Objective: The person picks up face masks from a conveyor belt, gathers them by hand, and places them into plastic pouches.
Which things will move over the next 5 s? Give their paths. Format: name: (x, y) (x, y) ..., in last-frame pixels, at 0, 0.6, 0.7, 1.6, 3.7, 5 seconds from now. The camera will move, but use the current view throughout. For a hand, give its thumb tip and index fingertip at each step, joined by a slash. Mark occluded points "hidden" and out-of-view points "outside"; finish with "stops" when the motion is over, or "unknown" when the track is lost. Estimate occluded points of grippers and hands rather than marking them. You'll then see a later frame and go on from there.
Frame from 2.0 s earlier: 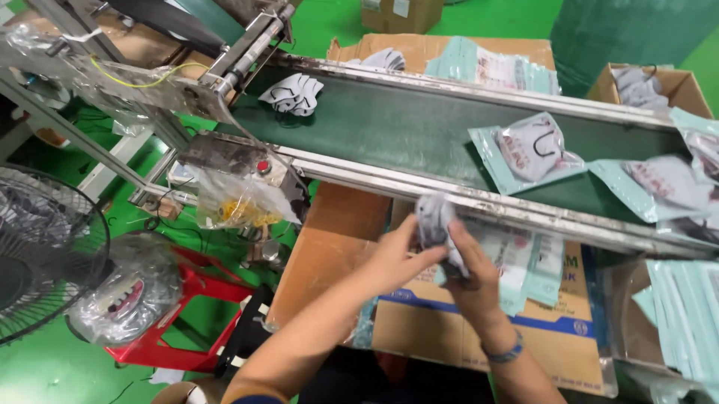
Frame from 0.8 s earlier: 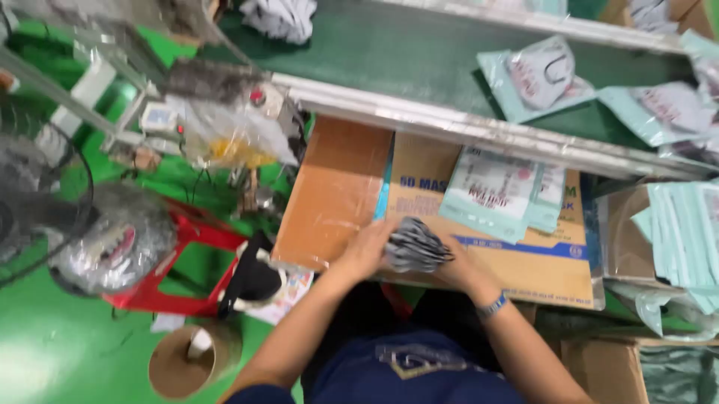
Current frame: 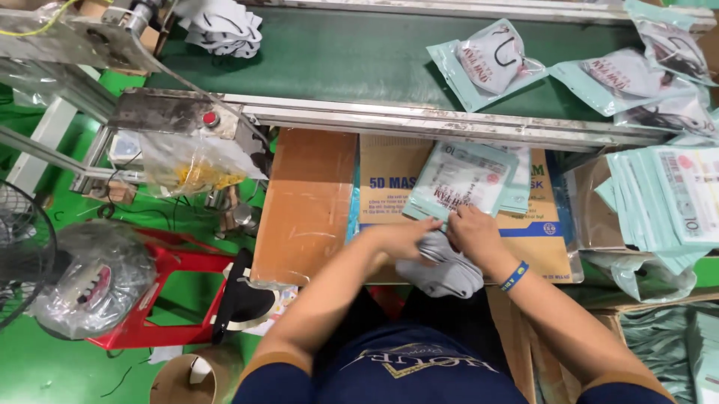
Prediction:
stack of gray face masks: (442, 266) (415, 231) (406, 227) (389, 246) hidden hidden
stack of gray face masks: (222, 28) (222, 28) (222, 28) (222, 28) (281, 35) (389, 240)
mint-green plastic pouch: (463, 183) (460, 226) (454, 227) (439, 238) (573, 93) (573, 93)
left hand: (429, 269)/(440, 221) (398, 240)/(409, 223) (394, 231)/(403, 214) (381, 247)/(399, 224) (283, 55)/(300, 23) (389, 277)/(360, 191)
right hand: (451, 230)/(456, 222) (453, 207)/(443, 201) (446, 210)/(438, 201) (431, 225)/(423, 217) (577, 180)/(580, 172) (403, 262)/(401, 217)

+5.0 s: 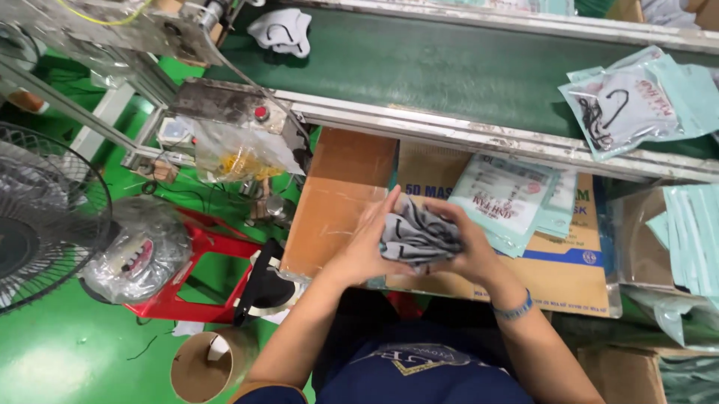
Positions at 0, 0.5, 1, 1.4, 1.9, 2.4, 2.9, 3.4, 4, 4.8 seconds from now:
stack of gray face masks: (418, 232) (408, 247) (414, 241) (419, 262) (466, 236) (432, 267) (468, 284) (437, 226) (460, 322) hidden
mint-green plastic pouch: (500, 202) (500, 202) (500, 202) (500, 202) (500, 202) (500, 202) (490, 191) (507, 221) (452, 316) (485, 317)
left hand: (413, 270)/(393, 184) (403, 275)/(397, 223) (408, 269)/(407, 228) (419, 279)/(416, 239) (422, 277)/(424, 220) (423, 261)/(438, 228) (468, 283)/(478, 239) (439, 229)/(441, 214) (462, 328)/(468, 315) (446, 309)/(442, 298)
right hand: (428, 257)/(430, 213) (416, 283)/(418, 234) (424, 275)/(432, 227) (434, 272)/(430, 243) (448, 267)/(450, 246) (482, 236)/(486, 230) (485, 211)/(480, 199) (457, 234)/(457, 208) (455, 300)/(450, 266) (516, 305)/(503, 292)

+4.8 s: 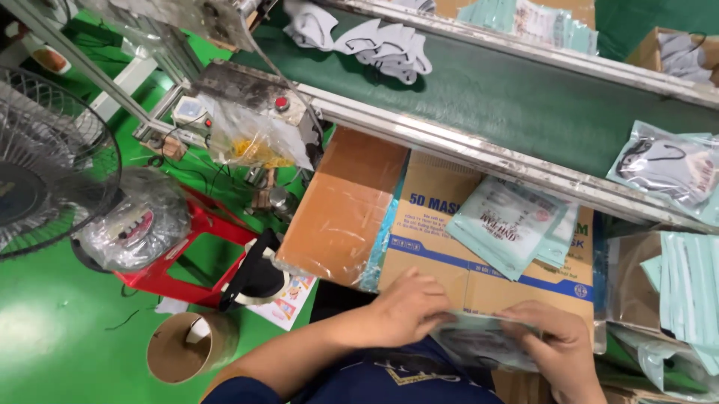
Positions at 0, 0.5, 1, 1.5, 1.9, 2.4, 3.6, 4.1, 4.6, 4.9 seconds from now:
stack of gray face masks: (385, 48) (385, 48) (397, 38) (453, 145) (434, 294) (417, 242) (446, 271) (477, 295) (450, 248) (479, 232)
mint-green plastic pouch: (485, 340) (570, 134) stops
mint-green plastic pouch: (506, 226) (506, 226) (506, 226) (506, 226) (506, 226) (506, 226) (506, 226) (515, 213) (503, 238) (518, 233)
left hand: (446, 327)/(444, 315) (478, 111)/(491, 79) (397, 51)/(409, 50) (447, 190)/(438, 142) (424, 312)/(444, 285) (404, 279)/(412, 221) (428, 265)/(448, 229) (466, 287)/(478, 264) (441, 248)/(447, 238) (459, 240)/(458, 232)

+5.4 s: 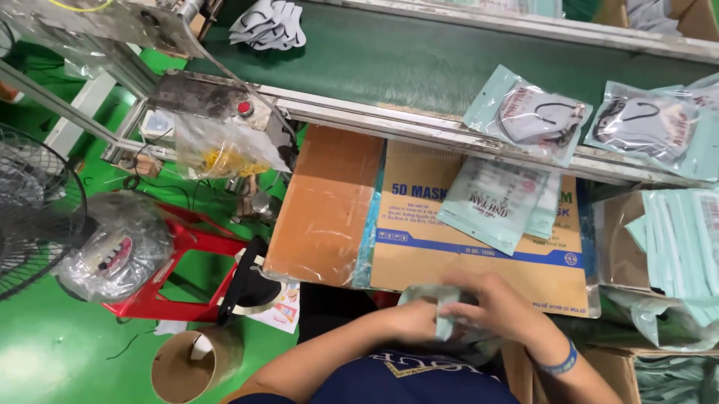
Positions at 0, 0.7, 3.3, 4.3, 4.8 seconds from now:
stack of gray face masks: (267, 25) (267, 25) (353, 101) (368, 255) (380, 263)
mint-green plastic pouch: (447, 318) (464, 311) (479, 72) stops
left hand: (449, 327)/(454, 313) (437, 305)/(438, 294) (351, 92)/(356, 97) (372, 262)/(375, 219) (389, 266)/(382, 221)
right hand: (446, 302)/(448, 265) (480, 305)/(469, 294) (476, 298)/(478, 275) (390, 274)/(396, 220) (400, 259)/(399, 234)

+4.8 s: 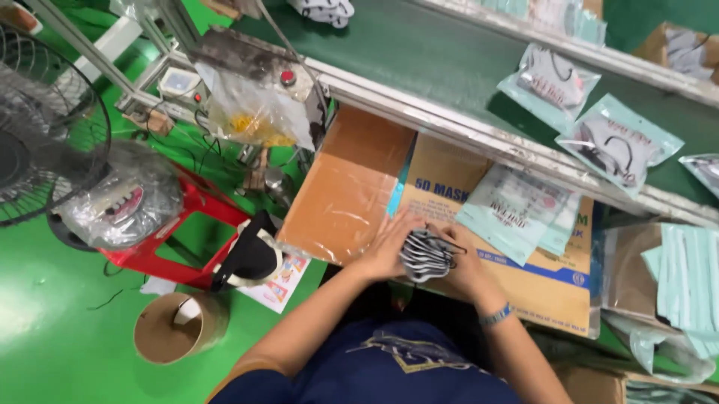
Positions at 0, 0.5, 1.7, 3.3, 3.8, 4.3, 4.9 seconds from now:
stack of gray face masks: (427, 255) (449, 262) (457, 248) hidden hidden hidden hidden
stack of gray face masks: (324, 10) (324, 10) (324, 10) (324, 10) (324, 10) (380, 18) (486, 182)
mint-green plastic pouch: (511, 212) (511, 212) (509, 245) (463, 291) (560, 88) stops
left hand: (418, 259)/(421, 214) (430, 281)/(442, 244) (451, 249)/(466, 233) (455, 294)/(453, 289) (512, 100)/(495, 50) (376, 30)/(384, 11) (465, 216)/(454, 175)
right hand: (429, 255)/(433, 230) (445, 277)/(453, 249) (502, 235)/(491, 228) unknown

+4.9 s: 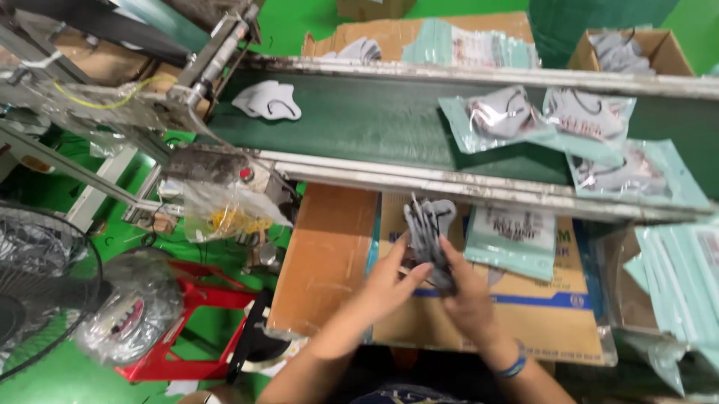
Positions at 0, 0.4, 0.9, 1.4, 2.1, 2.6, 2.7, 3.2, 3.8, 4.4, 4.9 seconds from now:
stack of gray face masks: (429, 238) (436, 301) (419, 321) (422, 324) (438, 376) (438, 377) (437, 378) (400, 327) (423, 364) hidden hidden
mint-green plastic pouch: (512, 239) (512, 239) (512, 239) (512, 239) (456, 269) (448, 265) (448, 267) (481, 328) (444, 348) (447, 372) (463, 399)
left hand: (427, 269)/(414, 229) (432, 334)/(418, 260) (411, 326)/(406, 278) (406, 338)/(411, 304) (420, 371)/(431, 358) (408, 370)/(433, 355) (411, 370)/(436, 357) (398, 321)/(404, 302) (455, 368)/(465, 363) (428, 381)/(423, 346) (442, 385)/(432, 375)
right hand: (437, 286)/(450, 241) (429, 327)/(479, 257) (428, 335)/(428, 300) (429, 350)/(424, 307) (446, 315)/(445, 298) (450, 299)/(444, 280) (449, 300)/(440, 279) (444, 304)/(436, 289) (413, 401)/(400, 359) (471, 338)/(471, 331) (507, 363)/(499, 352)

